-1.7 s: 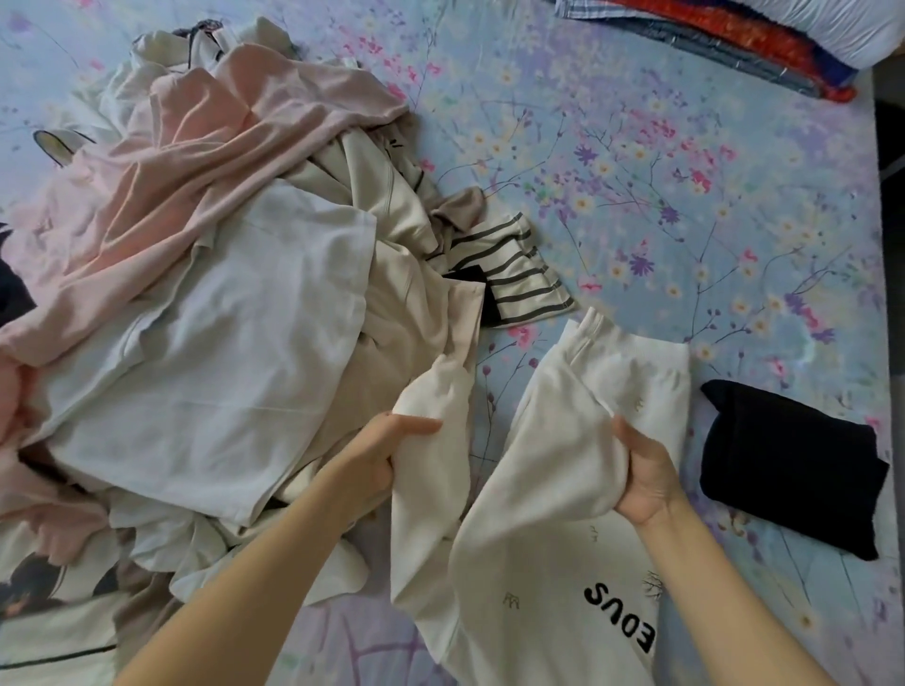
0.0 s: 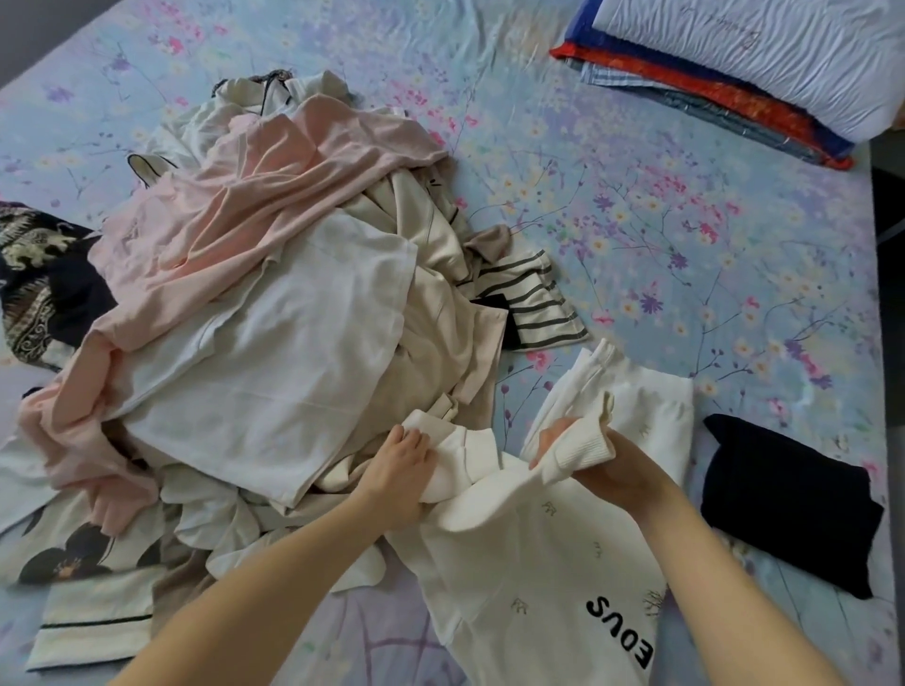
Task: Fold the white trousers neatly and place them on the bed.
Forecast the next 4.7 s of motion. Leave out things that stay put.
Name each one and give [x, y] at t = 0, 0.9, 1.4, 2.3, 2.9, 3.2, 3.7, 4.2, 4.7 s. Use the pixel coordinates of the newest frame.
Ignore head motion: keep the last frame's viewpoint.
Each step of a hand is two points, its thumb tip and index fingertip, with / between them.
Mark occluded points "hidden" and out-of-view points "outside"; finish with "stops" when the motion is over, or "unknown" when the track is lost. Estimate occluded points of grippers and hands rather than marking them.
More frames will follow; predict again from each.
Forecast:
cream-white garment with black lettering and deer print: [559, 545] [533, 512] [558, 527] [537, 528] [554, 453] [554, 450] [544, 498] [529, 507] [609, 597]
left hand: [426, 485]/[420, 454] [426, 343]/[447, 352] [595, 358]/[592, 375] [501, 567]/[546, 565] [600, 517]/[560, 518] [582, 493]/[556, 491] [564, 561]/[579, 546] [572, 447]/[526, 440] [700, 580]/[656, 569]
right hand: [556, 426]/[551, 428] [406, 354]/[429, 348] [591, 408]/[577, 391] [669, 679]/[622, 610] [656, 572]/[655, 571] [656, 570]/[658, 561] [686, 630]/[671, 626] [665, 489]/[666, 499] [762, 629]/[767, 649]

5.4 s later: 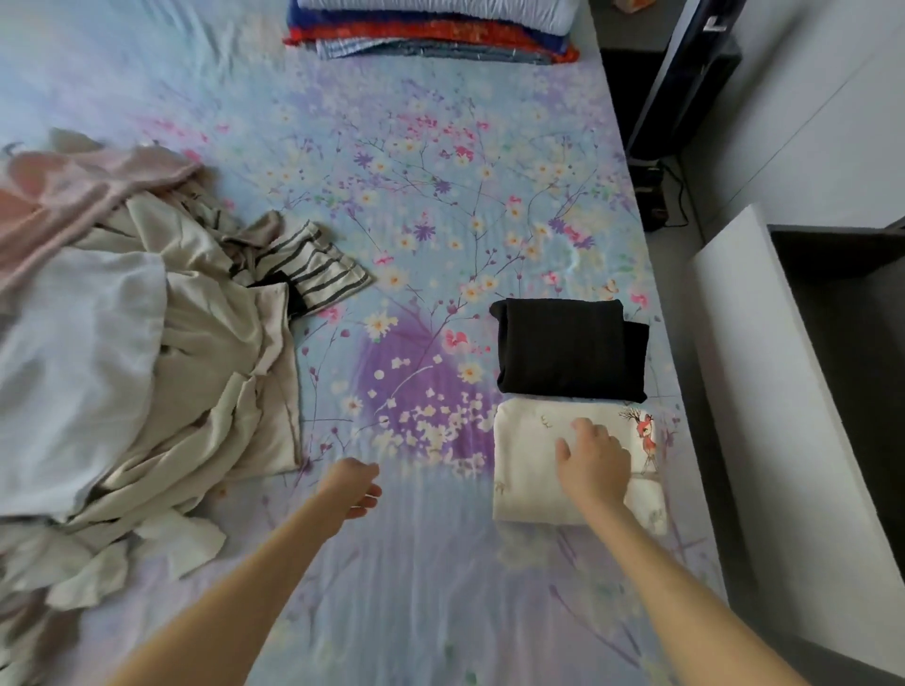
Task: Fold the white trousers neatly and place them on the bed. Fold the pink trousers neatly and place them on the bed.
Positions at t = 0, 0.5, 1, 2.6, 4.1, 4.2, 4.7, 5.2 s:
cream-white garment with black lettering and deer print: [566, 464] [547, 457] stops
pink garment: [71, 198] [71, 198] [34, 294] outside outside outside [82, 254] [253, 287]
left hand: [373, 466]/[375, 474] [24, 559]/[35, 546] outside unknown
right hand: [563, 434]/[576, 423] [192, 495]/[196, 504] outside unknown

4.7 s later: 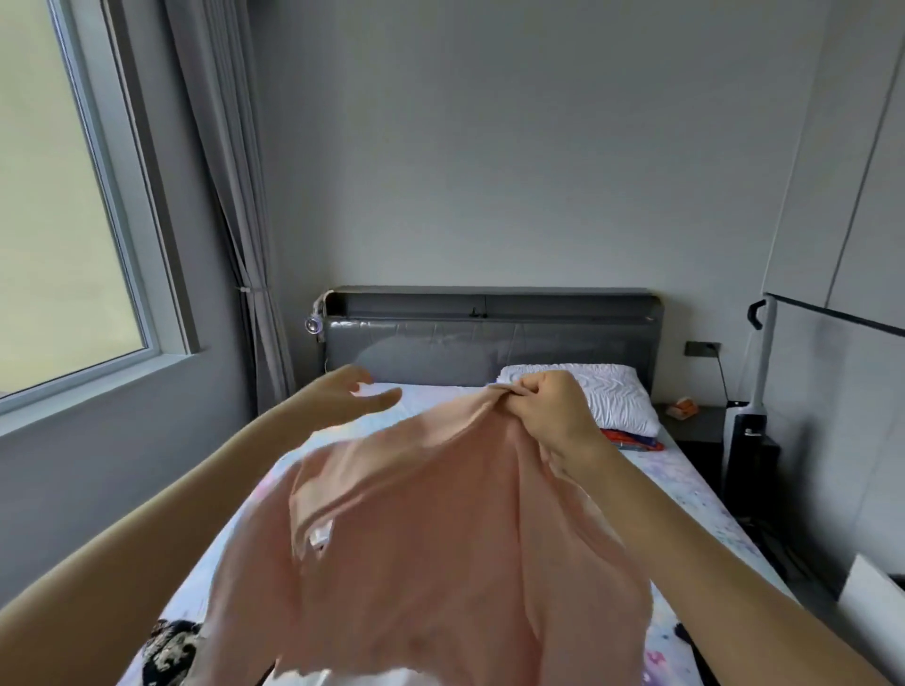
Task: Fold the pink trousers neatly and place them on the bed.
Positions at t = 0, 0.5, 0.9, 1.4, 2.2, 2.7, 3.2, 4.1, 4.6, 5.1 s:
pink garment: [438, 552] [531, 581] [507, 573] [574, 571] [558, 612] [544, 660] [547, 602] [707, 626] [720, 680] [697, 685]
left hand: [406, 399]/[380, 389] [527, 448]/[518, 437] [506, 403]/[469, 403] [472, 461]/[449, 481] [563, 441]/[526, 475] [536, 475]/[546, 497] [578, 431]/[575, 448] [639, 605]/[626, 561] [648, 677]/[650, 650] [573, 659]/[546, 661]
right hand: [494, 396]/[509, 419] [523, 490]/[503, 451] [597, 547]/[592, 562] [608, 399]/[619, 420] [581, 441]/[584, 496] [545, 515]/[518, 495] [577, 491]/[561, 443] [792, 427]/[733, 375] [769, 414]/[722, 392] [828, 529]/[781, 465]

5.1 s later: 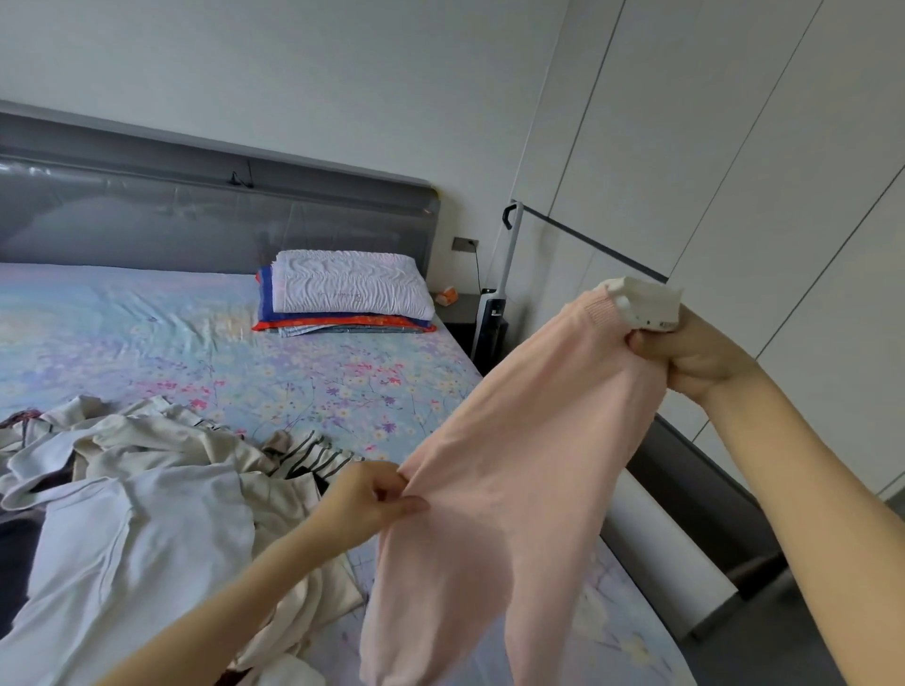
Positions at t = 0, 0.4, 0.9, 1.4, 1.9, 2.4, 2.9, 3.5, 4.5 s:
pink garment: [516, 488] [487, 476] [436, 441] [391, 415] [394, 564] [375, 550] [372, 513] [404, 508] [411, 560]
left hand: [423, 502]/[394, 512] [325, 443]/[311, 450] [312, 378]/[321, 384] [291, 432]/[314, 429] [275, 597]/[281, 602] [277, 510]/[269, 525] [286, 459]/[279, 462] [334, 436]/[339, 442] [361, 610]/[368, 597]
right hand: [647, 354]/[604, 315] [605, 396]/[582, 345] [497, 344]/[506, 324] [470, 436]/[466, 420] [467, 584]/[438, 604] [328, 532]/[323, 517] [270, 495]/[292, 456] [405, 427]/[405, 433] [420, 603]/[410, 609]

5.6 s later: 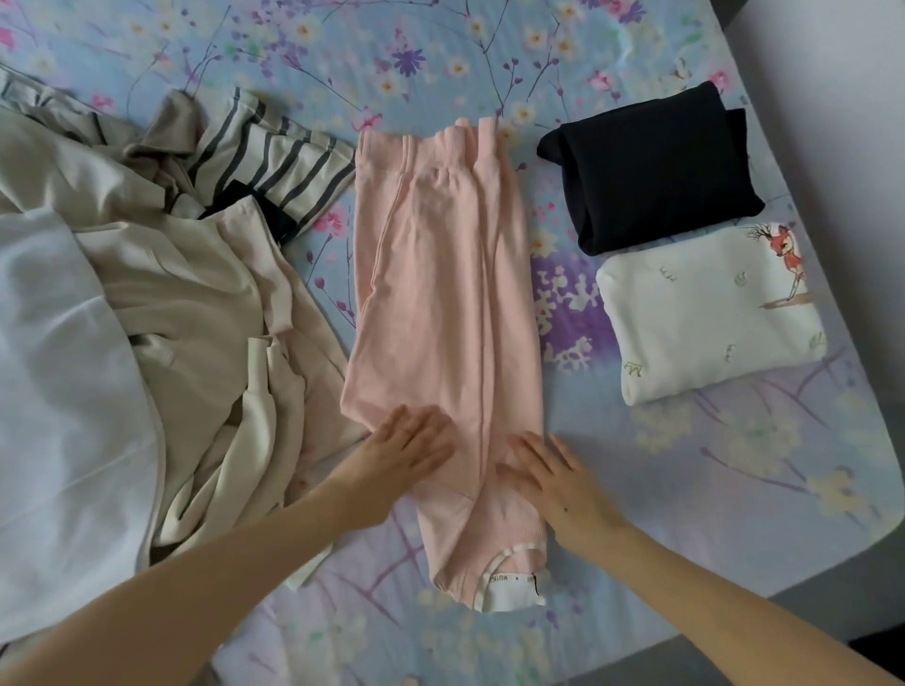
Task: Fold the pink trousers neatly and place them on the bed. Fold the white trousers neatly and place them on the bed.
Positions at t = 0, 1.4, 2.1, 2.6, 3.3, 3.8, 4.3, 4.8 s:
pink garment: [450, 361] [461, 409] [458, 370] [671, 474] [730, 449] [717, 420] [717, 420] hidden
plain white garment: [71, 410] [71, 410] [71, 410] [71, 410] [71, 410] [71, 410] [131, 377] [167, 357]
left hand: [390, 479]/[453, 435] [390, 469]/[415, 462] [404, 314]/[399, 347] [660, 494]/[655, 487] [552, 479]/[552, 484] [99, 667]/[103, 670] outside outside
right hand: [560, 508]/[515, 471] [544, 467]/[570, 476] [520, 335]/[538, 357] [785, 466]/[799, 470] [715, 471]/[734, 433] [243, 618]/[258, 595] outside outside

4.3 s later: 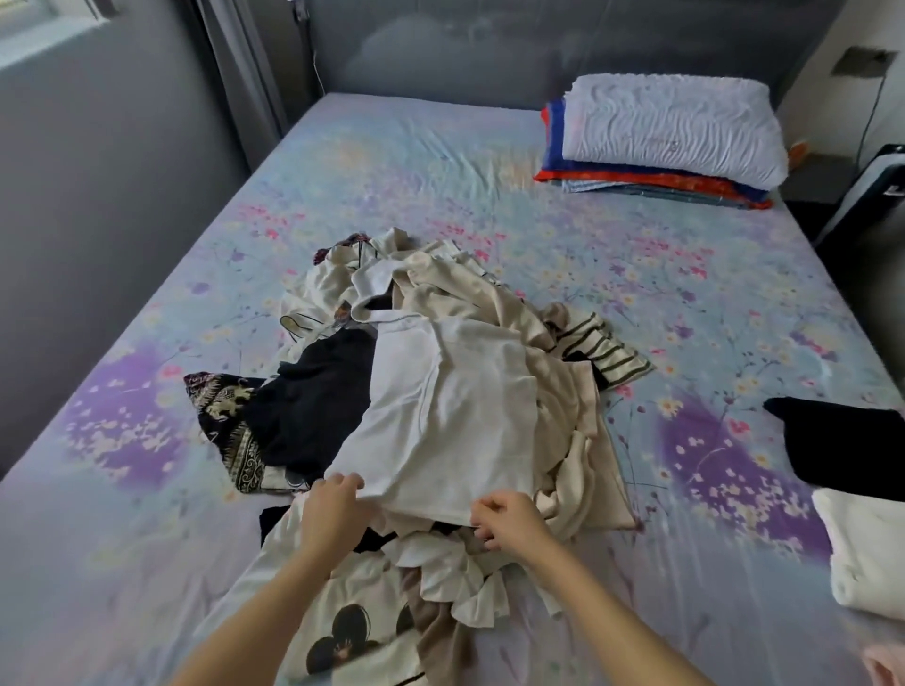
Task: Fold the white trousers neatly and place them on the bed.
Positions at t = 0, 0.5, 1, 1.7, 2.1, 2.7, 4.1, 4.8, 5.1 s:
plain white garment: [445, 424] [454, 423] [463, 403] [882, 352] [892, 354] [709, 423] [655, 472] [862, 454] outside
left hand: [368, 495]/[357, 483] [386, 462]/[376, 442] [380, 347]/[384, 344] outside outside outside unknown
right hand: [473, 508]/[472, 520] [402, 438]/[400, 452] [488, 295]/[483, 308] unknown

